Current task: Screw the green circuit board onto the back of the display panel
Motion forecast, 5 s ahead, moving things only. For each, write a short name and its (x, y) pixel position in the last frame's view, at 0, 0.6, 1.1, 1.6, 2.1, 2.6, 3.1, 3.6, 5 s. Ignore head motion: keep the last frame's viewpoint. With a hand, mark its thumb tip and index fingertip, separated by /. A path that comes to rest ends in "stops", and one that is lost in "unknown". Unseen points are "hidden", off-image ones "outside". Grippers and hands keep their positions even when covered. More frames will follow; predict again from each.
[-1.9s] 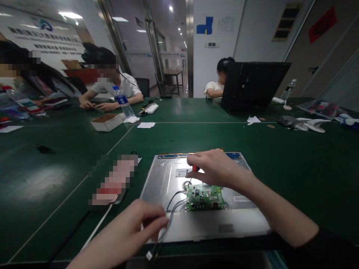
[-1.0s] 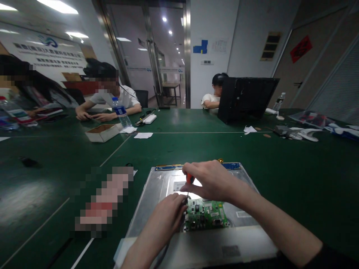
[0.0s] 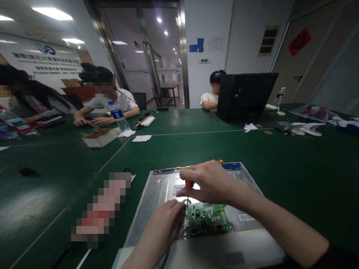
right hand: (179, 194)/(187, 185) (183, 185)/(183, 180) (188, 186)/(185, 181) (190, 188)/(183, 182) (188, 187)/(186, 183) (185, 192)/(186, 184) (186, 192)/(185, 184) (183, 196)/(185, 183) (185, 193)/(186, 186)

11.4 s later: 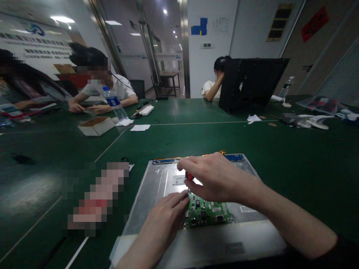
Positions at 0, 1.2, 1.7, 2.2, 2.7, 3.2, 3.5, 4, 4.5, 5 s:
red-handled screwdriver: (189, 177) (188, 177) (188, 176) (191, 173) (193, 173) (216, 156) (228, 153) (228, 156) (230, 154) (225, 157)
left hand: (181, 211)/(195, 200) (180, 212)/(194, 202) (179, 212)/(194, 201) (179, 212)/(194, 201) (178, 210)/(191, 201) (177, 195)/(185, 188) (192, 177)/(190, 177) (190, 178)/(188, 182) (187, 175)/(186, 179) (193, 231)/(190, 234)
right hand: (189, 179)/(183, 174) (182, 183)/(182, 174) (184, 179)/(182, 173) (186, 178)/(185, 170) (187, 178)/(188, 170) (211, 162)/(209, 151) (223, 162)/(220, 148) (224, 163)/(219, 150) (226, 161)/(219, 149) (221, 166)/(216, 153)

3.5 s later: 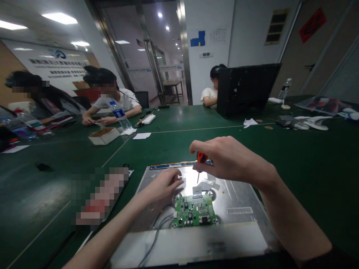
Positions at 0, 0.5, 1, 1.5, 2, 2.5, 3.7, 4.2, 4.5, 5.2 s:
red-handled screwdriver: (201, 160) (201, 162) (202, 161) (199, 163) (198, 164) (189, 179) (170, 206) (167, 208) (165, 208) (164, 206)
left hand: (182, 181)/(180, 181) (179, 183)/(178, 186) (176, 180)/(176, 183) (175, 229)/(173, 232) (176, 228)/(174, 233) (174, 226)/(175, 227) (170, 223)/(176, 220) (168, 222)/(173, 219) (169, 222)/(174, 218) unknown
right hand: (196, 167)/(194, 155) (197, 168)/(194, 157) (199, 167)/(194, 156) (196, 171)/(192, 159) (194, 172)/(191, 161) (187, 186)/(181, 179) (165, 216)/(162, 206) (163, 214)/(161, 208) (164, 214)/(161, 208) (167, 211)/(160, 207)

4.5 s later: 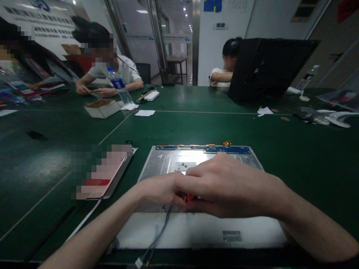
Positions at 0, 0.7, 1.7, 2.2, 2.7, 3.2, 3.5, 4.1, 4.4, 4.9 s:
right hand: (188, 205)/(183, 197) (191, 202)/(181, 197) (195, 202)/(186, 195) (191, 204)/(186, 195) (194, 202)/(187, 194) (201, 198)/(189, 195) (194, 202)/(188, 195) (197, 203)/(187, 195) (201, 203)/(188, 199) (202, 208)/(188, 200)

